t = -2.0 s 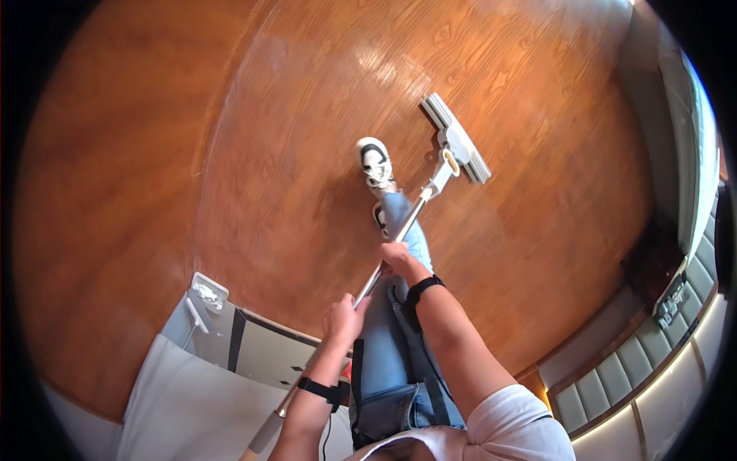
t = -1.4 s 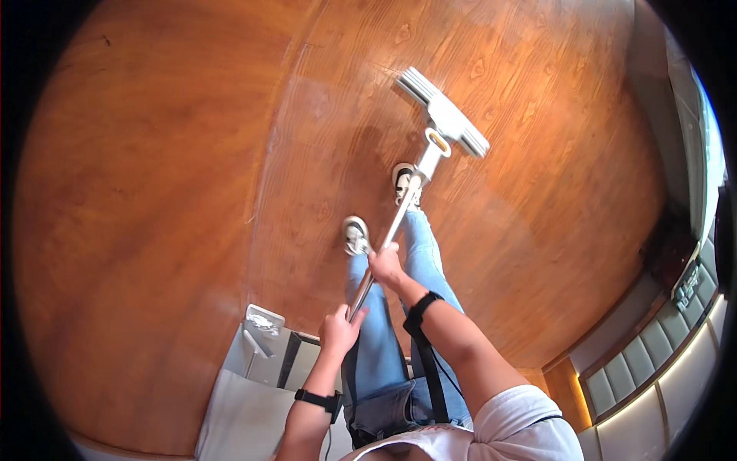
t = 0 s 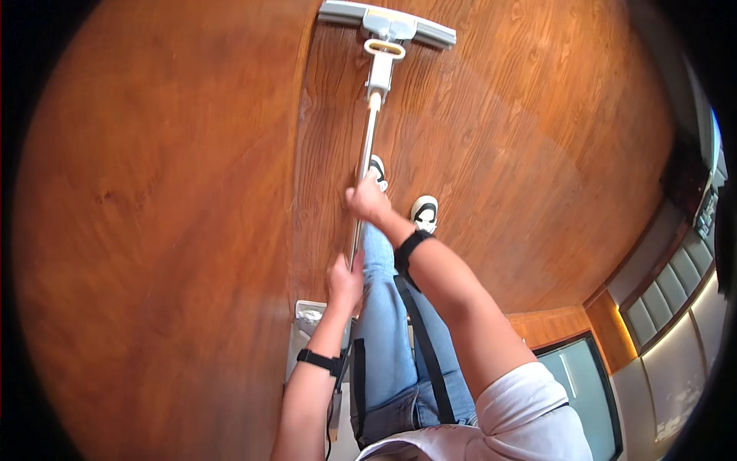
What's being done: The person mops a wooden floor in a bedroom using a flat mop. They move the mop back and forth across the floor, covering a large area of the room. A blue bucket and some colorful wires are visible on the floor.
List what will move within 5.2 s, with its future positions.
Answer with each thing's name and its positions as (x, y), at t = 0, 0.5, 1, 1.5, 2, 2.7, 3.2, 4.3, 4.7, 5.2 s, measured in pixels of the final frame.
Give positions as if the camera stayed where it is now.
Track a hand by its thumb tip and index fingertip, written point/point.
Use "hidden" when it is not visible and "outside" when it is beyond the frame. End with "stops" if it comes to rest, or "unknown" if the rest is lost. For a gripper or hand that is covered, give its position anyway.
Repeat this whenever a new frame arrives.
flat sponge mop with metal handle: (370, 136) (350, 248) (393, 121) (373, 226) (442, 156) (449, 231) (478, 193) (493, 235) (507, 241) (520, 235)
left hand: (360, 255)/(351, 270) (343, 353)/(337, 361) (370, 250)/(353, 260) (363, 348)/(347, 342) (424, 281)/(414, 280) (439, 335)/(432, 334) (465, 290)/(459, 287) (484, 326)/(477, 322) (494, 320)/(488, 322) (507, 308)/(497, 308)
right hand: (349, 193)/(368, 185) (336, 300)/(352, 290) (363, 181)/(383, 172) (352, 279)/(368, 271) (421, 206)/(434, 200) (438, 277)/(447, 268) (462, 230)/(473, 222) (487, 274)/(491, 263) (496, 276)/(501, 270) (508, 261)/(513, 255)

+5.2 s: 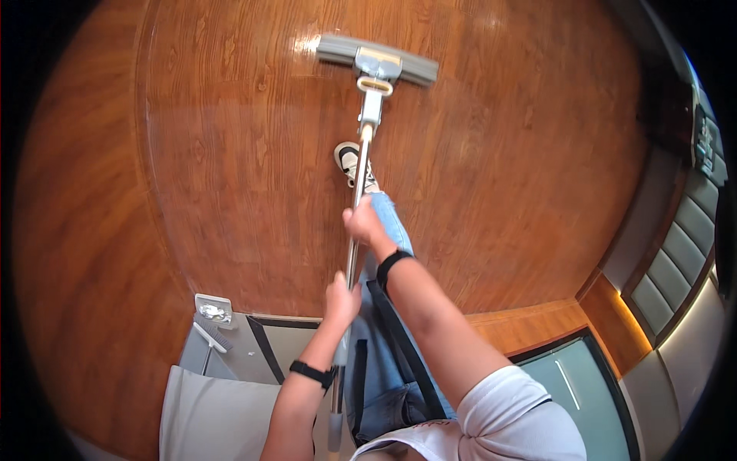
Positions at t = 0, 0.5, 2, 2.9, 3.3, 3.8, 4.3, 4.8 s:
flat sponge mop with metal handle: (362, 168) (372, 208) (427, 256) (440, 235) (397, 287) (418, 248) (390, 286) (392, 245)
left hand: (361, 283)/(347, 283) (371, 304)/(358, 313) (415, 344)/(401, 353) (418, 317)/(401, 324) (378, 363)/(365, 367) (393, 326)/(381, 332) (383, 364)/(375, 372) (374, 325)/(367, 334)
right hand: (351, 211)/(369, 205) (360, 247)/(374, 241) (409, 293)/(417, 288) (418, 256)/(421, 259) (377, 314)/(385, 312) (393, 274)/(401, 272) (376, 321)/(386, 317) (377, 271)/(389, 265)

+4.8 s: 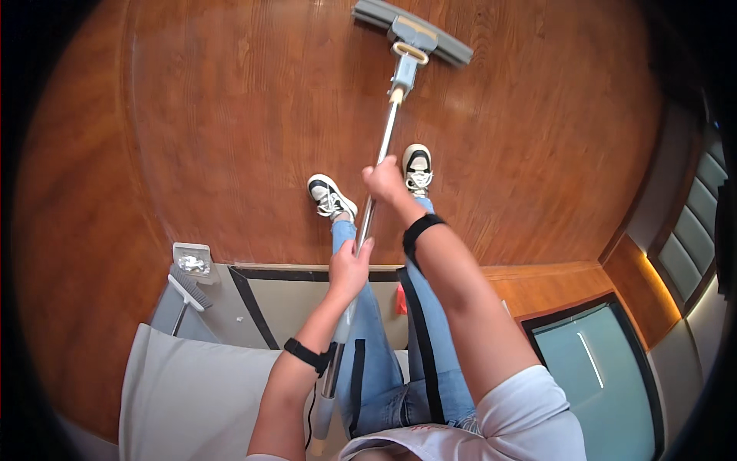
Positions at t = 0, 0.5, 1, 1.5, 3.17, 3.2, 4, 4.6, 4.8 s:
flat sponge mop with metal handle: (388, 129) (309, 214) (314, 91) (267, 211) (170, 169) (170, 178) (138, 86) (132, 138) (126, 85)
left hand: (368, 242)/(358, 258) (308, 320)/(300, 335) (309, 203)/(299, 225) (270, 326)/(263, 340) (155, 268)/(153, 283) (158, 279)/(155, 294) (123, 180)/(120, 199) (115, 233)/(116, 246) (110, 170)/(109, 189)
right hand: (370, 168)/(387, 164) (299, 261)/(313, 253) (306, 142)/(327, 135) (257, 267)/(273, 254) (163, 217)/(181, 204) (162, 227)/(180, 215) (128, 131)/(143, 115) (120, 184)/(133, 172) (118, 128)/(132, 114)

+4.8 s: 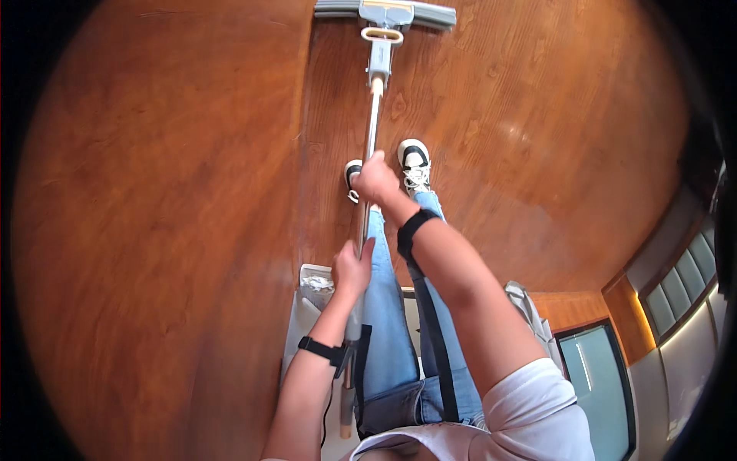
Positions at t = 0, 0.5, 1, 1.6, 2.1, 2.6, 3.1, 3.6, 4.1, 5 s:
flat sponge mop with metal handle: (373, 122) (356, 232) (359, 221) (451, 180) (525, 204) (564, 264) (587, 340) (611, 367) (560, 379) (530, 384)
left hand: (374, 239)/(358, 255) (359, 335)/(354, 343) (372, 329)/(359, 334) (386, 284)/(363, 276) (473, 237)/(471, 209) (648, 268)/(667, 242) unknown
right hand: (357, 177)/(377, 165) (350, 282)/(360, 270) (352, 273)/(367, 262) (405, 206)/(419, 209) (488, 179)/(475, 188) (599, 227)/(564, 208) (645, 325)/(623, 309) (647, 367)/(651, 345) (608, 371)/(616, 359) (576, 377)/(586, 367)

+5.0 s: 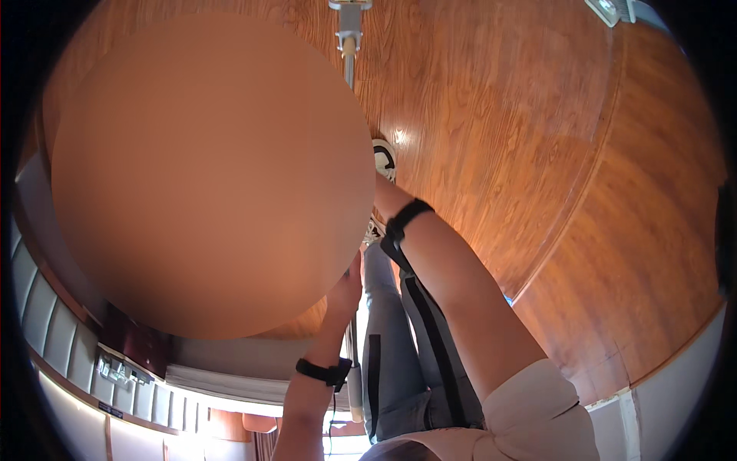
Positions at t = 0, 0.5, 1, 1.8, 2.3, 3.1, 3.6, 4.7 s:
flat sponge mop with metal handle: (349, 78) (330, 163) (314, 27) outside (264, 85) (308, 72) outside (414, 101)
left hand: (356, 257)/(350, 266) (337, 329)/(329, 335) (288, 193)/(281, 211) (247, 115)/(240, 147) (223, 283)/(215, 290) (246, 286)/(227, 284) (354, 42)/(324, 69) (314, 240)/(285, 248)
right hand: (335, 148)/(337, 161) (315, 223)/(326, 228) (287, 67)/(299, 83) (269, 21)/(262, 45) (227, 146)/(229, 168) (263, 133)/(257, 159) outside (379, 133)/(351, 151)

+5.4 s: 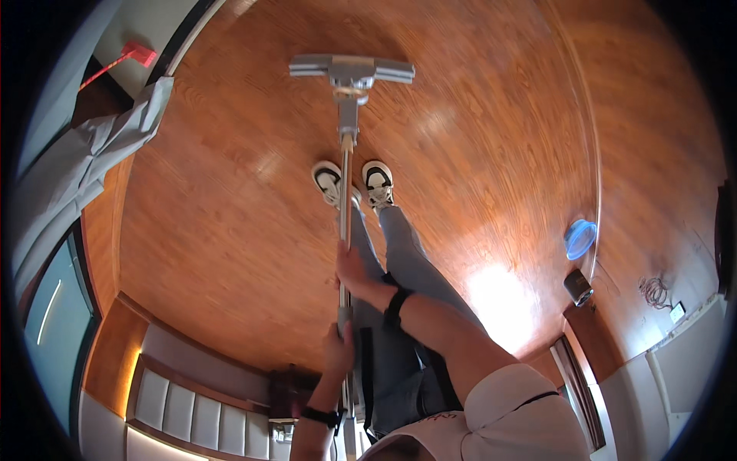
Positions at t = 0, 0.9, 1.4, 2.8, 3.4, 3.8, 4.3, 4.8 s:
flat sponge mop with metal handle: (346, 194) (306, 110) (286, 110) (275, 157) (390, 69) (342, 157) (414, 99) (404, 125)
left hand: (347, 323)/(344, 330) (297, 247)/(294, 261) (273, 271)/(265, 281) (281, 316)/(269, 307) (321, 203)/(312, 195) (278, 306)/(266, 290) (318, 216)/(308, 202) (322, 270)/(303, 260)
right hand: (341, 240)/(342, 257) (293, 155)/(299, 171) (266, 158)/(271, 180) (255, 213)/(272, 218) (363, 96)/(357, 112) (302, 201)/(302, 212) (365, 123)/(359, 135) (362, 157)/(355, 170)

